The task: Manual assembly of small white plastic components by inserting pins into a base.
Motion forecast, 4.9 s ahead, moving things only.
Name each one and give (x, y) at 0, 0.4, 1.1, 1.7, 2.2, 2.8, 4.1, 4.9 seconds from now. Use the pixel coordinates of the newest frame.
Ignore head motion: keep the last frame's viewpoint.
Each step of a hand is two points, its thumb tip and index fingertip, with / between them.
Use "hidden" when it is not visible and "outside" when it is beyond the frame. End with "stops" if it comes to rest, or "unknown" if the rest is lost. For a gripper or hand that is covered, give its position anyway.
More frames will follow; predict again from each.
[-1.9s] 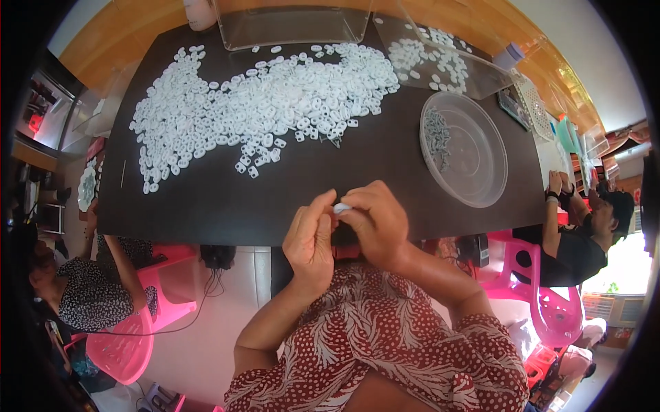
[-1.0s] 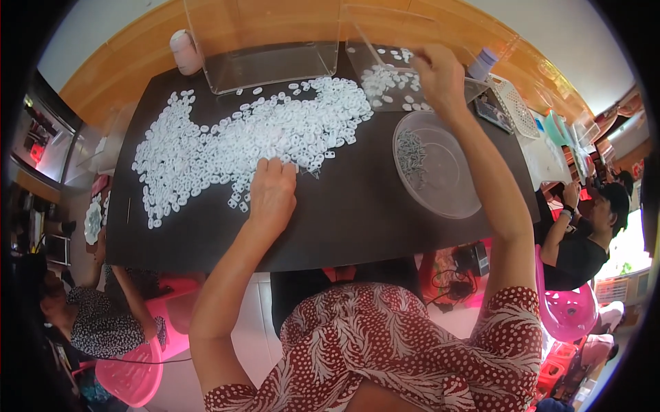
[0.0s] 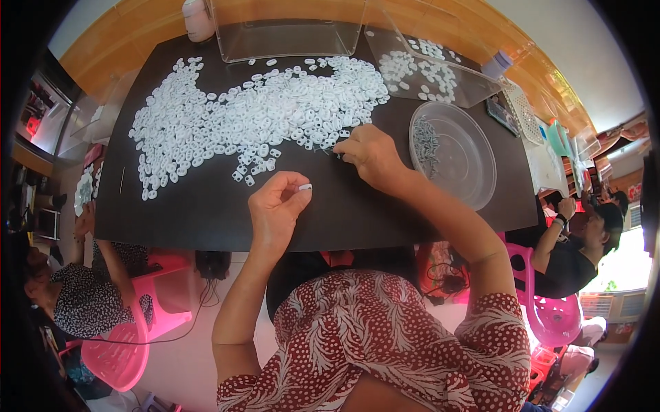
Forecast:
white plastic base: (305, 186) (303, 187) (302, 187) hidden hidden hidden (306, 165) (321, 191)
left hand: (307, 192)/(307, 184) (307, 191)/(304, 180) (302, 188)/(301, 182) (311, 170)/(310, 161) (322, 163)/(321, 163) (320, 172)/(316, 168) (304, 163)/(304, 157) (314, 183)/(315, 183)
right hand: (348, 154)/(343, 151) (341, 155)/(336, 152) (340, 158)/(337, 154) (333, 162)/(338, 159) (341, 162)/(344, 160) (328, 165)/(328, 166) (333, 159)/(335, 159) (329, 184)/(328, 180)

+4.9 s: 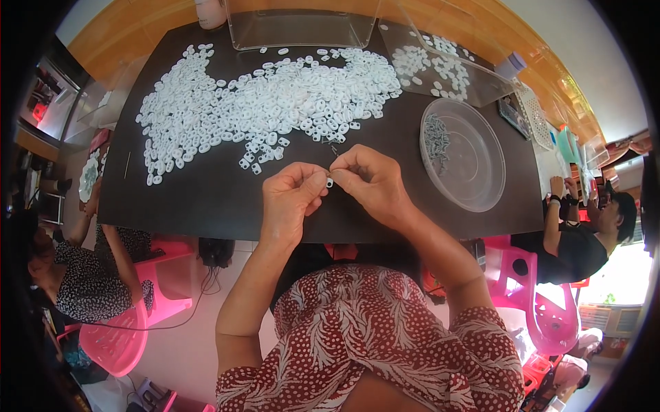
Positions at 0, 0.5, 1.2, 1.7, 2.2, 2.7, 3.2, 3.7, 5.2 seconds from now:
white plastic base: (329, 182) (323, 184) (317, 192) (313, 194) (312, 197) (313, 201) (308, 201) (309, 205) (308, 199)
small metal pin: (331, 176) (330, 183) (325, 192) (322, 195) (320, 197) (320, 200) (318, 200) (318, 203) (314, 200)
left hand: (322, 173)/(323, 174) (318, 184)/(322, 178) (313, 192)/(317, 190) (313, 196)/(314, 189) (312, 199)/(313, 194) (313, 202)/(315, 199) (309, 201)/(310, 196) stops
right hand: (337, 176)/(337, 172) (335, 186)/(335, 185) (334, 192)/(335, 192) (333, 192)/(332, 196) (330, 195)/(328, 197) (326, 199)/(328, 202) (327, 200)/(326, 200) (326, 204)/(327, 201) (321, 201)/(321, 197)

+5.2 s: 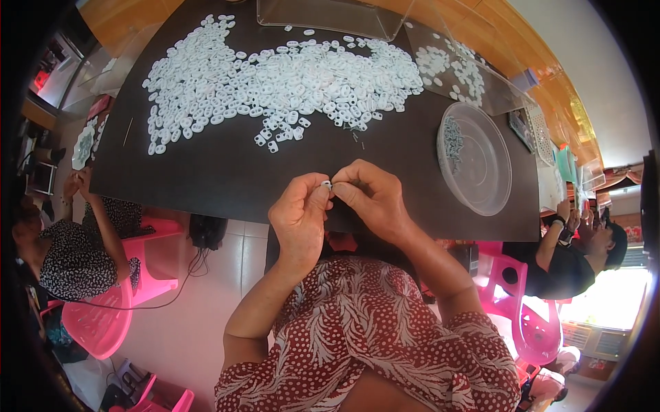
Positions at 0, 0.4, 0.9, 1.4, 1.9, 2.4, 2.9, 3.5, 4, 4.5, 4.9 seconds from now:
small metal pin: (332, 185) (331, 185) (336, 174) (336, 175) (335, 173) (340, 173) (338, 175) hidden hidden hidden hidden
white plastic cap: hidden hidden hidden hidden (371, 121) (348, 166) (343, 167) (336, 170) (333, 174) (335, 177) (340, 180)
left hand: (326, 186)/(326, 182) (327, 187)/(328, 184) (326, 174)/(328, 169) (328, 176)/(328, 170) (326, 174)/(327, 166) (334, 179)/(335, 168) (333, 181)/(333, 171) (329, 182)/(329, 172) (330, 183)/(327, 164) (329, 181)/(328, 163) (329, 180)/(332, 167)
right hand: (339, 187)/(339, 184) (337, 187)/(339, 188) (357, 163)/(358, 156) (380, 121)/(371, 118) (381, 122)/(374, 117) (357, 162)/(349, 159) (351, 162)/(344, 159) (346, 167)/(341, 163) (345, 172)/(339, 169) (344, 188)/(338, 169) (344, 194)/(344, 172)

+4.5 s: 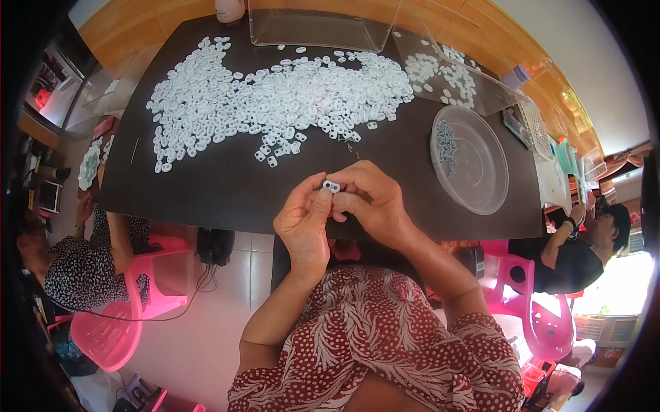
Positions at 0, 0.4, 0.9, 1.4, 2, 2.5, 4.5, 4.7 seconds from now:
white plastic base: (328, 191) (334, 195) (335, 199) (334, 205) (329, 206) (339, 200) hidden hidden
white plastic cap: (331, 186) (336, 189) (335, 193) (333, 200) (329, 203) (339, 197) hidden hidden
left hand: (325, 191)/(324, 174) (326, 190)/(328, 178) (327, 195)/(330, 182) (324, 204)/(325, 190) (321, 207)/(322, 195) (330, 199)/(333, 186) (270, 167)/(272, 162) (271, 168)/(274, 161)
right hand: (341, 197)/(333, 179) (341, 202)/(339, 182) (340, 209)/(340, 186) (338, 209)/(340, 189) (334, 208)/(335, 191) (344, 202)/(345, 190) (385, 165)/(387, 161) (387, 172)/(387, 164)

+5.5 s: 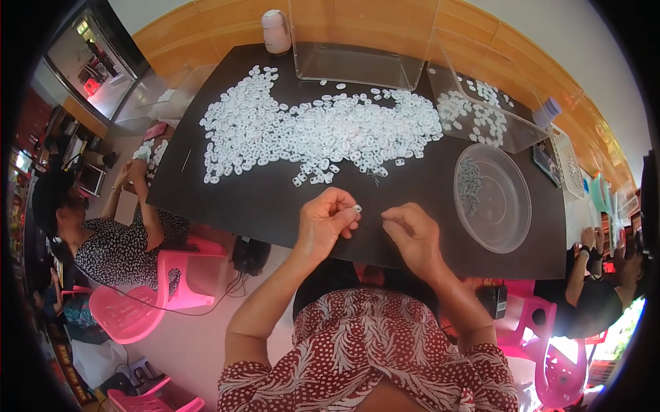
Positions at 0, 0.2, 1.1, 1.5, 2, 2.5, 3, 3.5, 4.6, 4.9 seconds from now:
white plastic base: (357, 209) (366, 208) (368, 219) (367, 222) (364, 220) (364, 208) (360, 206) (360, 207) (366, 212) (367, 214)
white plastic cap: hidden hidden hidden hidden hidden hidden hidden (403, 151) (383, 210) (380, 210)
left hand: (355, 209)/(355, 208) (363, 209)/(365, 203) (366, 220)/(370, 219) (366, 223)/(369, 222) (363, 222)/(367, 218) (364, 212)/(368, 208) (360, 209)/(362, 204) (360, 210)/(362, 204) (364, 213)/(367, 204) (366, 217)/(367, 206)
right hand: (389, 224)/(389, 216) (381, 219)/(383, 209) (377, 226)/(378, 213) (373, 226)/(375, 217) (374, 220)/(377, 220) (374, 209)/(375, 211) (405, 150)/(410, 149) (404, 156)/(409, 152) (386, 210)/(385, 204) (385, 207)/(382, 204)

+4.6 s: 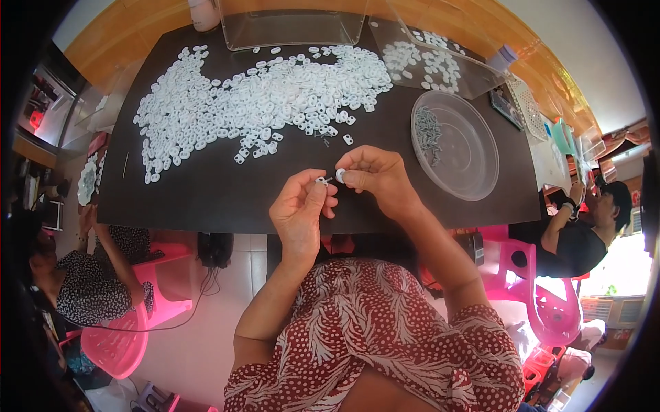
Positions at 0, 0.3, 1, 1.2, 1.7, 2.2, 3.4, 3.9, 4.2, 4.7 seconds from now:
white plastic base: (321, 180) (323, 183) (320, 186) (320, 187) (324, 187) (328, 188) (328, 191) (326, 194) (325, 196) (323, 198)
white plastic cap: (340, 175) (337, 176) (330, 179) (326, 183) (327, 183) (330, 184) (329, 185) (326, 187) (325, 191) (322, 192)
left hand: (320, 182)/(321, 172) (322, 186)/(321, 174) (321, 190)/(318, 178) (322, 190)/(319, 179) (324, 189)/(321, 174) (326, 186)/(327, 175) (319, 183)/(322, 175) (319, 192)/(319, 176) (316, 195)/(318, 182) (311, 196)/(313, 183)
right hand: (343, 175)/(341, 169) (342, 172)/(338, 168) (337, 175)/(331, 172) (335, 180)/(329, 175) (339, 181)/(332, 176) (341, 184)/(335, 177) (334, 198)/(333, 177) (330, 202)/(330, 179) (329, 200)/(330, 179) (326, 204)/(327, 181)

